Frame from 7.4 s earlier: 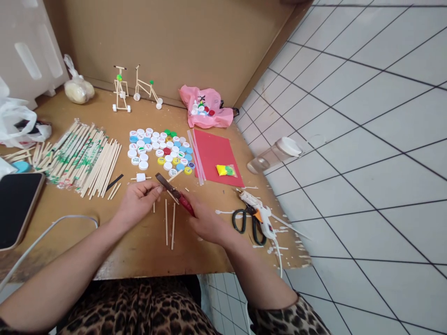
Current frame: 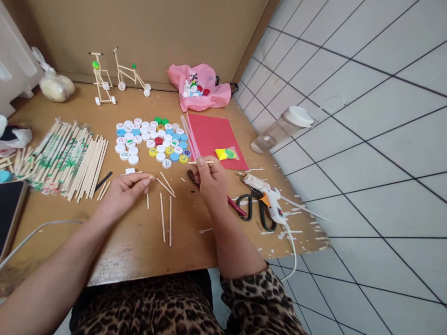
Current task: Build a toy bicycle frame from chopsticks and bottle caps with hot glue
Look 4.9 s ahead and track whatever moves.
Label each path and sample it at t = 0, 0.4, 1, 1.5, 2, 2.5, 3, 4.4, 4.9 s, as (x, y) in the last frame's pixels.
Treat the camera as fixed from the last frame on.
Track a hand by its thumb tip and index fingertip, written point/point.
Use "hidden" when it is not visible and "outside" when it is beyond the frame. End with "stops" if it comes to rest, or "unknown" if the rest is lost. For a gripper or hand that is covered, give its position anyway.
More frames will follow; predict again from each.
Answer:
wooden chopstick piece: (151, 178) (149, 175) (154, 163) (147, 167) stops
short wooden chopstick piece: (200, 163) (195, 163) (179, 171) (155, 197) (151, 201) (152, 183) (147, 191) (108, 174) (107, 173)
left hand: (156, 182)/(154, 180) (149, 175)/(154, 176) (154, 167)/(163, 161) (152, 214)/(169, 185) (148, 219)/(164, 192) (147, 189)/(151, 182) (144, 191)/(145, 194) (107, 177)/(109, 176) (102, 176)/(102, 176)
right hand: (193, 155)/(193, 168) (189, 155)/(191, 166) (176, 161)/(178, 173) (148, 199)/(155, 202) (148, 199)/(154, 200) (156, 179)/(159, 185) (148, 190)/(142, 192) (140, 214)/(141, 216) (141, 212)/(141, 215)

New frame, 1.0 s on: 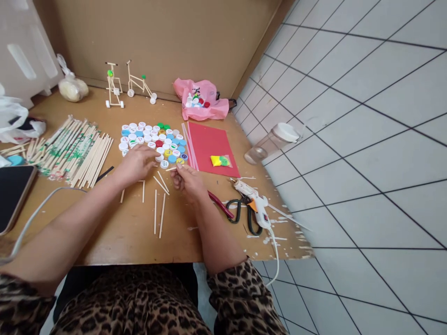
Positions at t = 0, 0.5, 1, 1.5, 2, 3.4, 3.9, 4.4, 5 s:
short wooden chopstick piece: (175, 168) (152, 188) (147, 191) (150, 176) (145, 183) (110, 167) (110, 167) (102, 160) (114, 169)
black strip: (105, 173) (105, 173) (105, 173) (105, 173) (105, 173) (108, 169) (108, 167) (117, 177) (132, 194)
left hand: (153, 164)/(162, 161) (147, 203)/(165, 180) (143, 207)/(160, 185) (145, 180)/(149, 176) (143, 182)/(143, 187) (109, 170)/(111, 170) (105, 168)/(104, 169) (106, 164)/(108, 167) (139, 187)/(134, 186)
right hand: (173, 158)/(174, 171) (146, 187)/(151, 193) (145, 186)/(150, 191) (154, 172)/(156, 179) (146, 183)/(140, 185) (136, 205)/(136, 208) (137, 204)/(137, 207) (137, 204)/(137, 206) (143, 185)/(143, 178)

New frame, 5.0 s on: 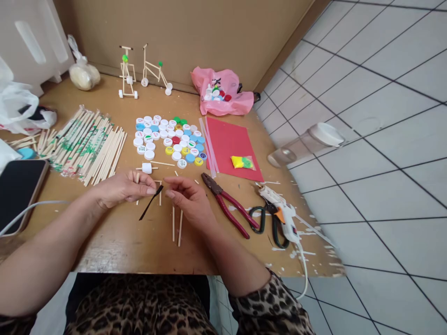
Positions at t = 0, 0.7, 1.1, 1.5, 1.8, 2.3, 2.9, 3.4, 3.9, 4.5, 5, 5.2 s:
short wooden chopstick piece: (129, 170) (149, 190) (153, 191) (150, 191) (151, 193) (154, 197) (156, 202) (156, 200) (157, 202) (157, 204) (157, 204) (156, 200)
black strip: (151, 202) (165, 197) (167, 197) (170, 196) (171, 198) (173, 203) (175, 208) (173, 206) (174, 209) (174, 213) (174, 212) (174, 206)
black scissors: (268, 218) (268, 218) (268, 218) (268, 218) (268, 218) (269, 219) (270, 223) (272, 224) (273, 224) (270, 222) (306, 253) (314, 262)
white hot glue gun: (283, 209) (283, 209) (283, 209) (283, 209) (283, 209) (283, 209) (288, 215) (290, 214) (294, 212) (283, 202) stops
left hand: (159, 194)/(152, 192) (169, 202)/(160, 203) (173, 202)/(160, 202) (168, 197)/(163, 200) (169, 200)/(162, 203) (171, 205)/(162, 210) (173, 210)/(164, 216) (172, 209)/(162, 214) (172, 210)/(163, 215) (173, 215)/(163, 218) (173, 215)/(163, 218) (172, 210)/(162, 213)
right hand: (163, 192)/(162, 183) (159, 192)/(168, 195) (161, 192)/(171, 194) (172, 189)/(179, 196) (260, 217)/(254, 217) (270, 230)/(275, 227) (281, 240)/(274, 228) (281, 235)/(274, 229) (272, 224)/(289, 241) (270, 226)/(273, 228) (296, 254)/(291, 239) (296, 269)/(278, 234)

